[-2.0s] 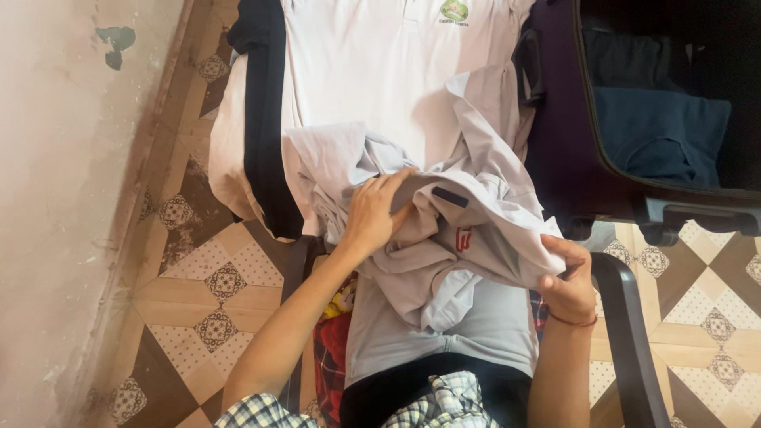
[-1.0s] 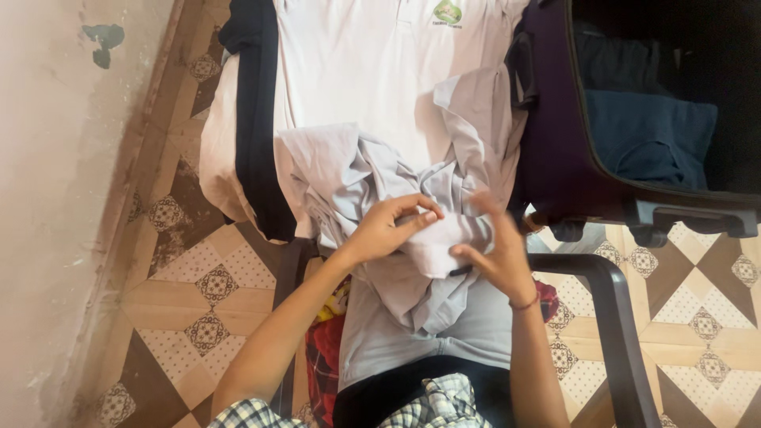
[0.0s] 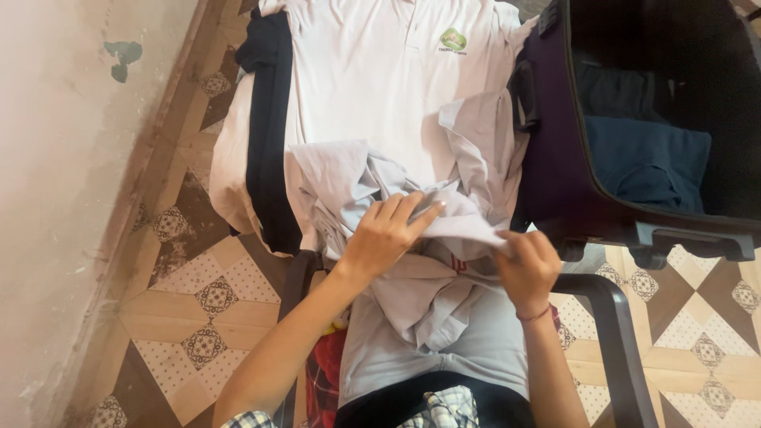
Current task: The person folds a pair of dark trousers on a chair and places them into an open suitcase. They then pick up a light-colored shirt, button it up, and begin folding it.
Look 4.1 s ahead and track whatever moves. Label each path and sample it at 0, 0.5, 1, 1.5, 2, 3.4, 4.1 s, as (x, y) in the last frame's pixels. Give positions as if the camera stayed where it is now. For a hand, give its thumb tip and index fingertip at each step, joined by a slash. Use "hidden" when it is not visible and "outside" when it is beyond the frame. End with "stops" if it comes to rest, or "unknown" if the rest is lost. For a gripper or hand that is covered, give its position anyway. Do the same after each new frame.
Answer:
light grey button-up shirt: (422, 224) (423, 223) (424, 215) (416, 216) (426, 206) (415, 213) (408, 212)
left hand: (413, 225)/(436, 201) (379, 213)/(383, 189) (444, 257)/(421, 206) (382, 193)/(389, 173) (384, 189)/(370, 154) (434, 223)/(421, 219) (415, 242)/(423, 230)
right hand: (492, 242)/(502, 233) (530, 228)/(530, 215) (553, 220)/(548, 206) (511, 246)/(520, 234) (546, 177)/(551, 136) (456, 246)/(454, 241) (451, 241)/(450, 237)

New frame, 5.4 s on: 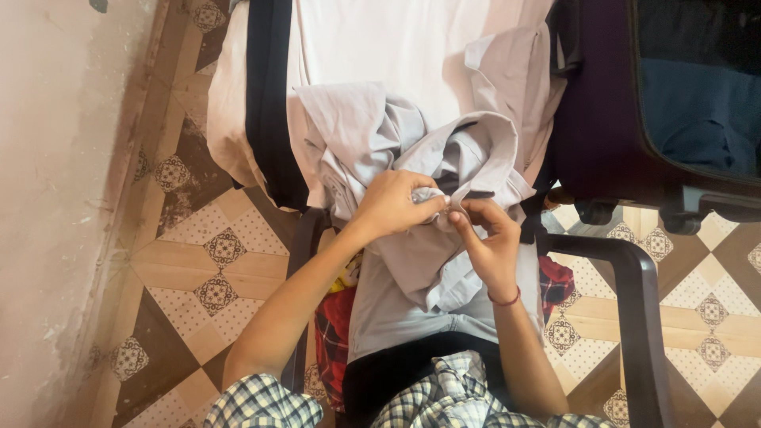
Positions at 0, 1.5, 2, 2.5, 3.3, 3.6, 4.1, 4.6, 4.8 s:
left hand: (444, 201)/(437, 200) (450, 195)/(446, 182) (449, 211)/(460, 194) (447, 203)/(452, 193) (452, 203)/(458, 190) (458, 205)/(441, 170) (430, 194)/(430, 184) (442, 191)/(445, 177) (448, 212)/(451, 196)
right hand: (454, 216)/(460, 206) (465, 217)/(461, 202) (471, 209)/(472, 201) (463, 204)/(473, 202) (469, 207)/(470, 195) (481, 201)/(483, 195) (481, 202)/(492, 181) (495, 203)/(497, 195) (481, 219)/(477, 218)

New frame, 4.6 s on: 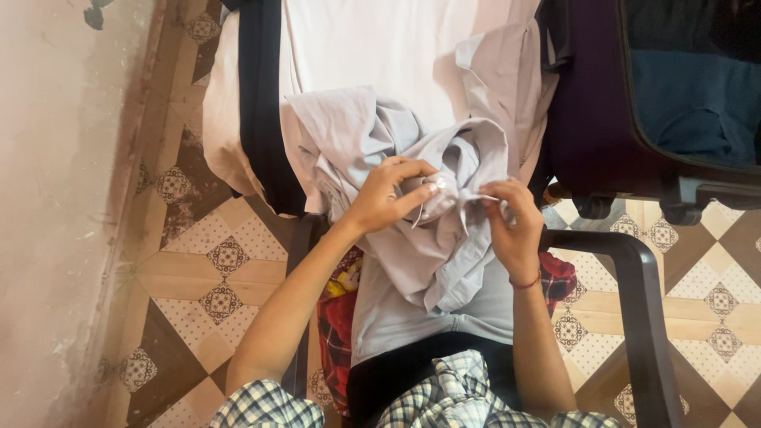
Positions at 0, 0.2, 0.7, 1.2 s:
left hand: (431, 192)/(434, 178) (439, 213)/(441, 196) (441, 220)/(442, 209) (445, 217)/(446, 207)
right hand: (485, 201)/(487, 193) (472, 218)/(467, 217) (462, 221)/(461, 214) (458, 221)/(458, 207)

